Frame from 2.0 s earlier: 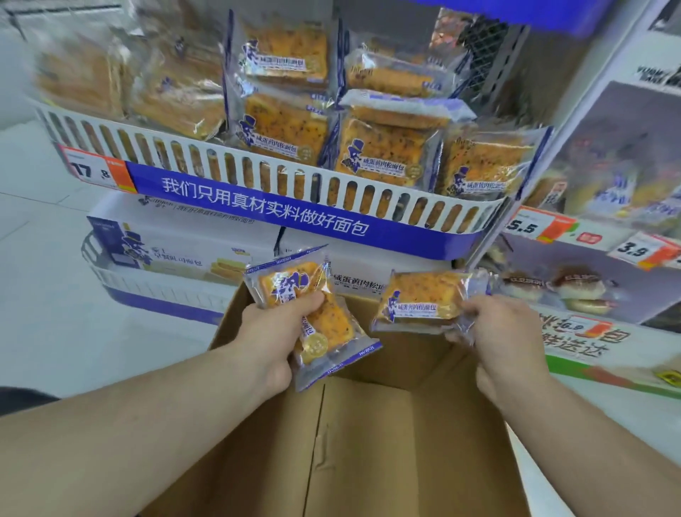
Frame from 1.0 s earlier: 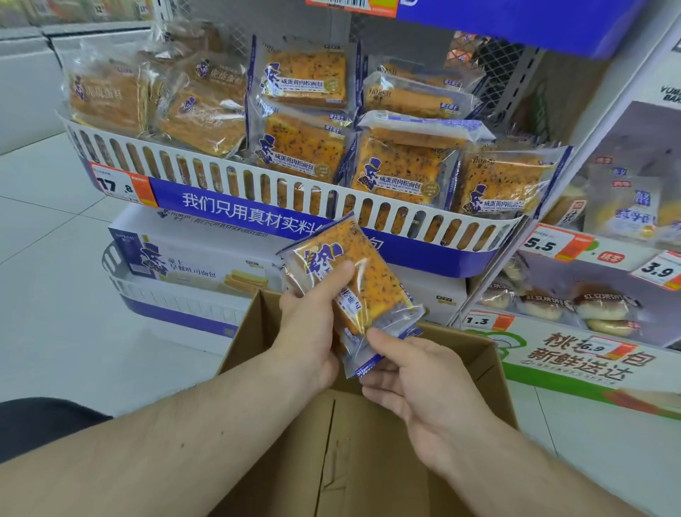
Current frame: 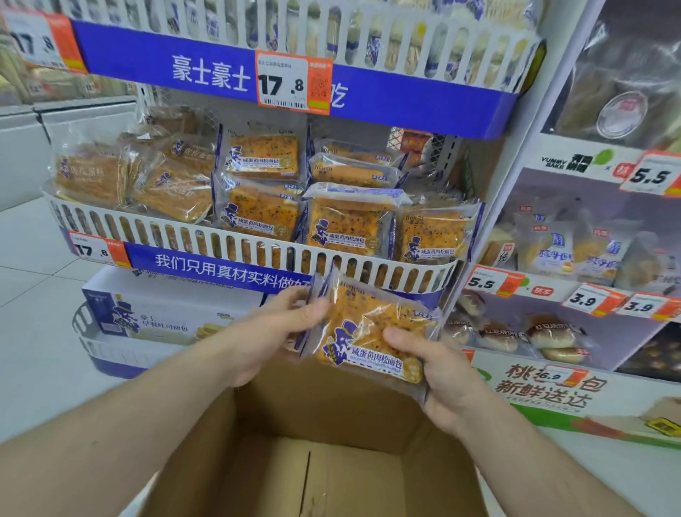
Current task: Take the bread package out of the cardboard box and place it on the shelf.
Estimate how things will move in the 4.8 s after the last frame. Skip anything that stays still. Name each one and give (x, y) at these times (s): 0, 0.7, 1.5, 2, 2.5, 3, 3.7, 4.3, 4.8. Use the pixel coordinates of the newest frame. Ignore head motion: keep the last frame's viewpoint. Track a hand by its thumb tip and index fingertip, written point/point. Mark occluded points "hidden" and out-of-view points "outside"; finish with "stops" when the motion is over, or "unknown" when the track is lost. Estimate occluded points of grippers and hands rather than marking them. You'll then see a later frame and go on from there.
stack of orange bread packages: (372, 333) (512, 182) (494, 211) (483, 203) (482, 210) (480, 218) (470, 242) (458, 254) (444, 264)
orange seeded bread package: (356, 196) (359, 191) (362, 185) (358, 186) (357, 185) (357, 200) (350, 219) stops
left hand: (344, 300)/(329, 296) (492, 175)/(467, 169) (400, 218)/(405, 213) (371, 232)/(387, 192) (384, 160)/(380, 137) (384, 176)/(378, 137) (377, 173)/(376, 142) (373, 179)/(363, 175) (377, 176)/(365, 178)
right hand: (382, 338)/(382, 318) (525, 181)/(515, 173) (525, 223)/(482, 211) (500, 205)/(475, 203) (510, 223)/(470, 212) (510, 230)/(470, 216) (516, 263)/(475, 241) (499, 279)/(461, 247) (483, 283)/(445, 251)

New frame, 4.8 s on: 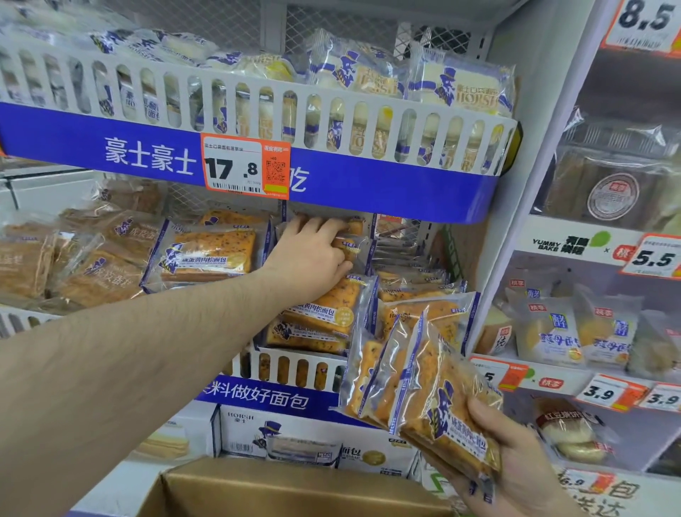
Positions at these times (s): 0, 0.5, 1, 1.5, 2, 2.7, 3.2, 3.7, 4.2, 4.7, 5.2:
stack of orange bread packages: (436, 399) hidden hidden hidden (439, 399) (453, 400) (447, 401) (446, 404) (444, 407) (474, 374) (459, 268)
orange seeded bread package: (325, 305) (332, 260) (333, 267) (328, 278) (329, 283) (329, 281) (327, 252) (329, 257) (329, 258) (338, 250) (338, 250)
left hand: (350, 259)/(338, 258) (345, 218)/(336, 202) (348, 221)/(335, 216) (345, 231)/(331, 233) (349, 255)/(336, 249) (334, 298)/(341, 247) (327, 279)/(341, 216) (335, 278)/(344, 226) (336, 276)/(339, 219) (406, 289)/(386, 284) (448, 262)/(422, 239)

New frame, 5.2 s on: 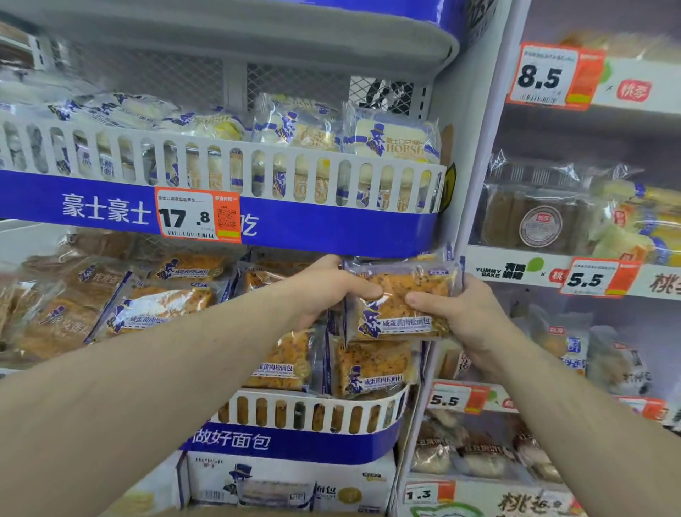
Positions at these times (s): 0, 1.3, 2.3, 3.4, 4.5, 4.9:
stack of orange bread packages: (402, 301) (380, 290) stops
orange seeded bread package: (275, 279) (275, 279) (275, 279) (284, 295) hidden hidden
left hand: (389, 296)/(371, 273) (365, 284)/(354, 251) (358, 294)/(348, 254) (286, 311)/(301, 254) outside outside
right hand: (401, 305)/(415, 281) (385, 289)/(404, 270) (366, 342)/(403, 312) (343, 365)/(392, 335) outside outside

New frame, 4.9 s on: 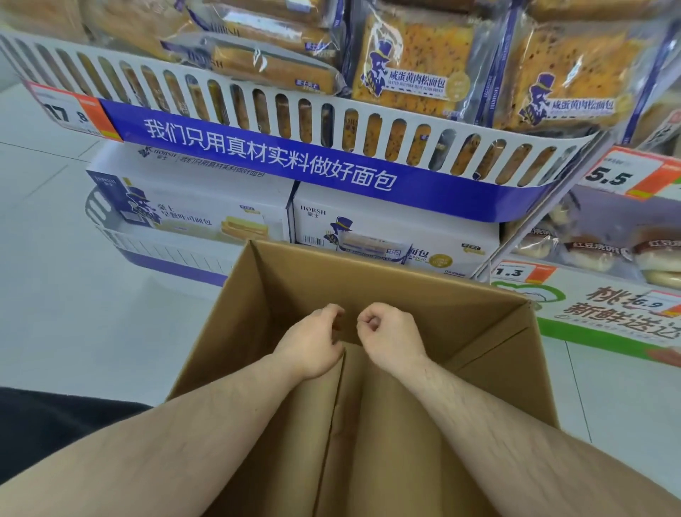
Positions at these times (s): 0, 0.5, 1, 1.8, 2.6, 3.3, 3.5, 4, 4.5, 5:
orange seeded bread package: (372, 247) (358, 246) (359, 254) (373, 229) (390, 159) (411, 13) (411, 27) outside outside outside
orange seeded bread package: (266, 66) (266, 66) (266, 66) (266, 66) (266, 66) (266, 66) (266, 66) (266, 66) (266, 66) (284, 33)
left hand: (338, 340)/(343, 309) (331, 238)/(322, 250) (317, 244)/(310, 261) (353, 225)/(336, 169) (386, 176)/(386, 75) (299, 117)/(305, 90) (303, 120)/(308, 93) (300, 120)/(306, 92) (276, 119)/(277, 89) (294, 91)/outside
right hand: (362, 324)/(354, 328) (368, 255)/(373, 244) (360, 266)/(379, 258) (422, 265)/(453, 274) (362, 196)/(386, 166) (388, 37)/(395, 0) (385, 81)/(395, 5) (380, 88)/outside (271, 18)/outside outside

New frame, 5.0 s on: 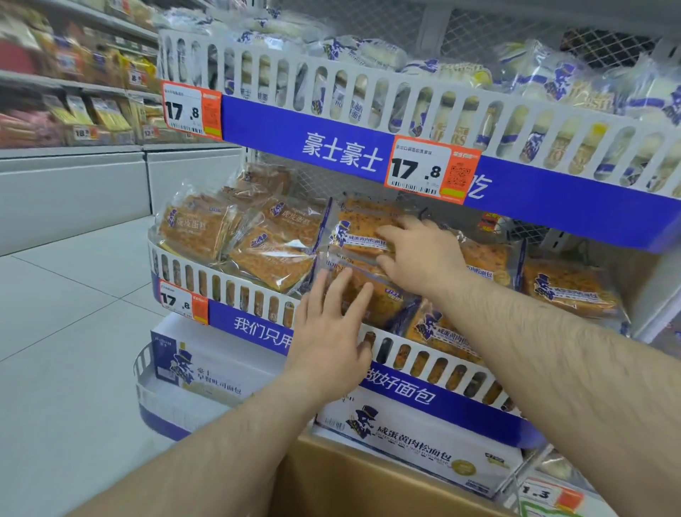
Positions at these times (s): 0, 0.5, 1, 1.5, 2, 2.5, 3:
orange seeded bread package: (452, 333) (452, 333) (452, 333) (452, 333) (452, 333) (452, 333) (513, 341)
left hand: (371, 332)/(368, 273) (369, 292)/(377, 262) (350, 261)/(323, 236) (344, 263)/(322, 249) (343, 253)/(319, 246) (335, 224)/(333, 220) (407, 290)/(415, 278)
right hand: (378, 254)/(379, 229) (388, 248)/(390, 234) (373, 281)/(385, 275) (372, 280)/(383, 273) (359, 315)/(373, 286) (365, 322)/(374, 304) (412, 321)/(415, 322)

